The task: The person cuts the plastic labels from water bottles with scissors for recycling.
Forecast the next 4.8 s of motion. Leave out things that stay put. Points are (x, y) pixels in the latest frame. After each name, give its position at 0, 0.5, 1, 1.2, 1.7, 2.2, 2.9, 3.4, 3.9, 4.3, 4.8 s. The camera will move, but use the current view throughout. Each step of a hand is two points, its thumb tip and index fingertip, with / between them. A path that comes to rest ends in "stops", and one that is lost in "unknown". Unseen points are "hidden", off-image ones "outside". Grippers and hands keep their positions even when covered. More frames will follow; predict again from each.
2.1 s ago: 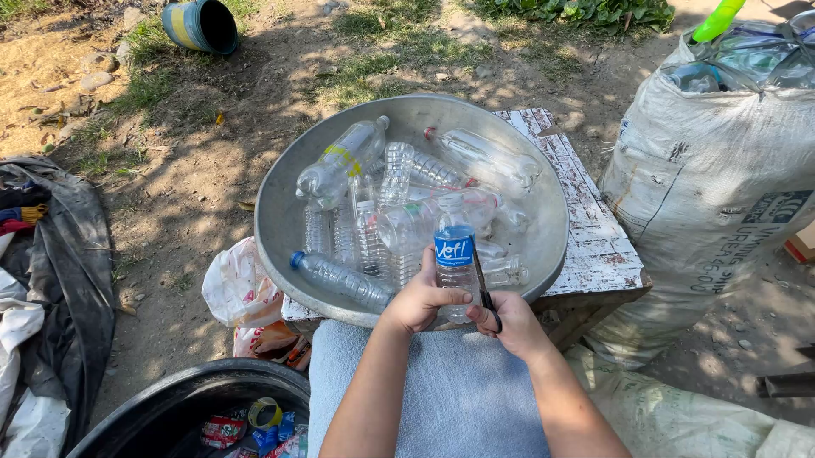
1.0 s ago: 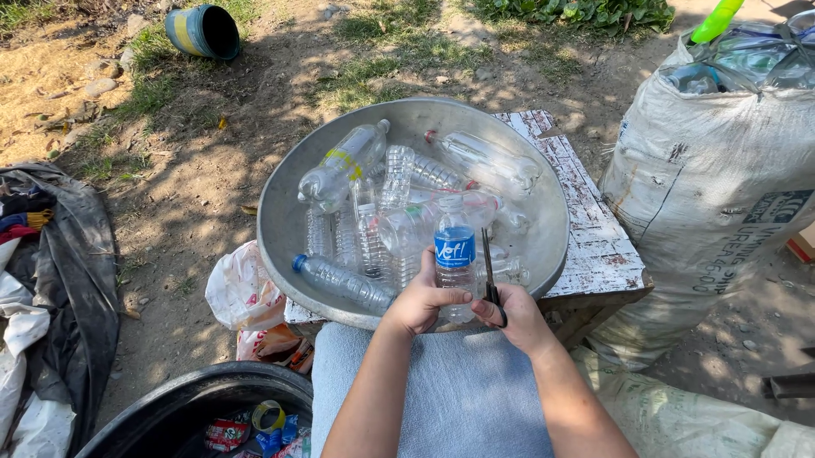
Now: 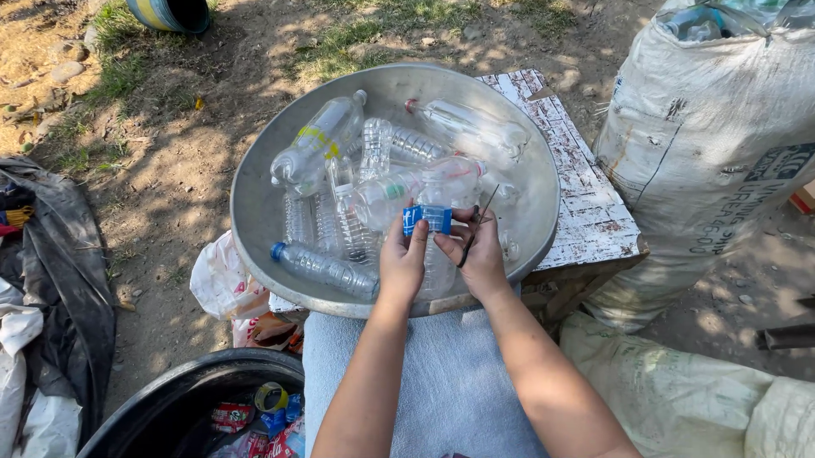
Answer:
blue plastic bottle label: (427, 220) (420, 217) (416, 217) (416, 217) (408, 221) (418, 221) (394, 220) (392, 222) stops
left hand: (424, 222)/(413, 202) (407, 220)/(410, 211) (405, 224)/(397, 211) (402, 224)/(398, 212) (407, 217)/(409, 218) (429, 222)/(401, 204) (402, 220)/(390, 214) (407, 222)/(396, 221) (403, 224)/(392, 222) stops

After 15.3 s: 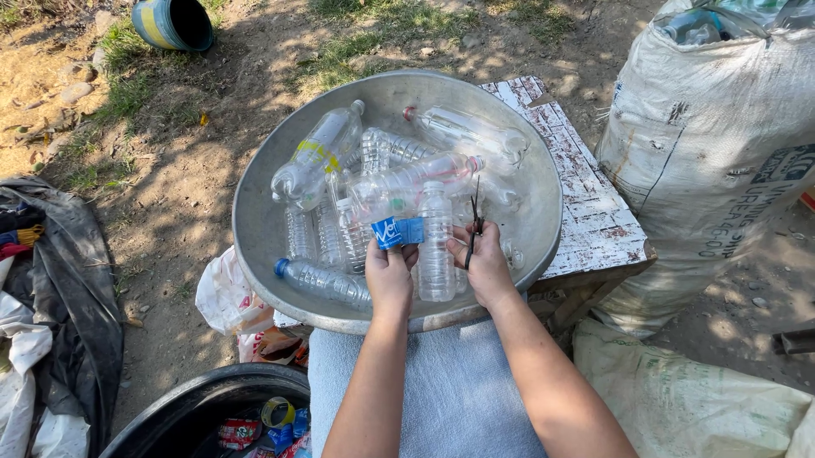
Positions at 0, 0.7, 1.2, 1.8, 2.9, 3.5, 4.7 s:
black-handled scissors: (475, 225) (479, 225) (480, 225) (485, 228) (490, 231) (507, 226) (349, 380)
clear ribbed water bottle: (436, 243) (437, 244) (437, 244) (437, 268) stops
blue plastic bottle label: (397, 232) (397, 233) (394, 231) (408, 231) (419, 237) (422, 238) outside
left hand: (391, 240)/(396, 232) (391, 241)/(393, 233) (390, 240)/(391, 231) (395, 241)/(394, 228) (382, 238)/(391, 239) (353, 244)/(354, 243) outside/(306, 437)
right hand: (450, 239)/(472, 230) (451, 238)/(475, 229) (453, 240)/(477, 227) (450, 242)/(477, 226) (461, 241)/(487, 231) (472, 234)/(500, 226) (304, 445)/(316, 390)

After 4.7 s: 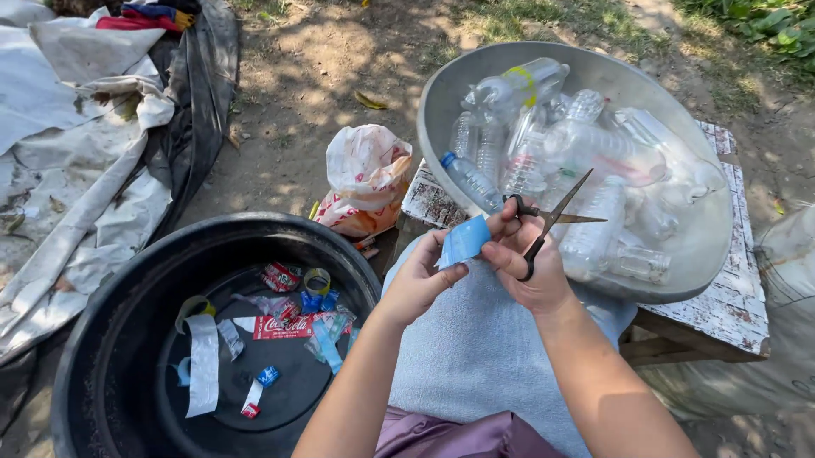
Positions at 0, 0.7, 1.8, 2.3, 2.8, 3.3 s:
black-handled scissors: (548, 219) (365, 308) (302, 351) (295, 359) (293, 366) (317, 360)
blue plastic bottle label: (465, 242) (263, 360) (224, 382) (213, 386) (213, 377) (213, 377)
left hand: (468, 272)/(459, 252) (277, 382)/(271, 366) (254, 414)/(240, 404) (234, 418)/(220, 412) (227, 423)/(213, 414) (338, 437)/(343, 416)
right hand: (483, 245)/(509, 215) (343, 318)/(359, 295) (320, 356)/(322, 336) (309, 364)/(312, 344) (309, 371)/(310, 350) (322, 376)/(330, 353)

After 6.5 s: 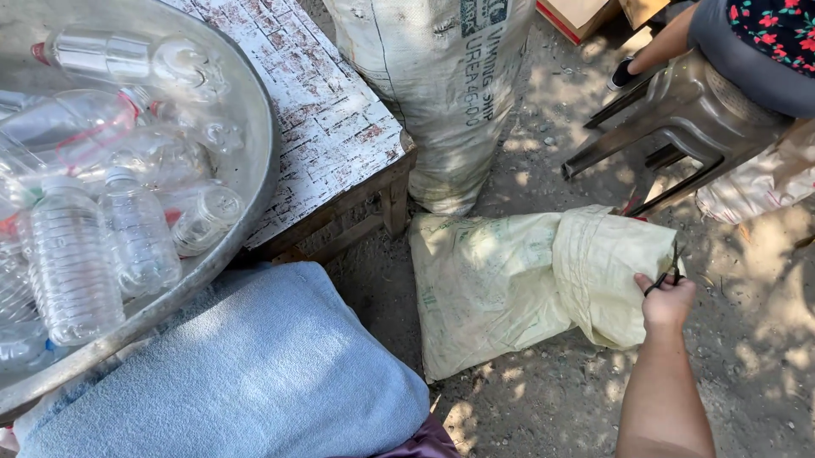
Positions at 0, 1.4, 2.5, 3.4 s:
black-handled scissors: (672, 270) (394, 389) (471, 431) (530, 317)
pale yellow sack with red ties: (541, 282) (486, 271) (412, 322) (457, 324)
left hand: outside/(174, 435) (394, 309)/(396, 300) (395, 266)/(425, 252) (447, 281)/(454, 276)
right hand: (643, 271)/(669, 277) (393, 411)/(392, 374) outside/(463, 423) (499, 319)/(557, 314)

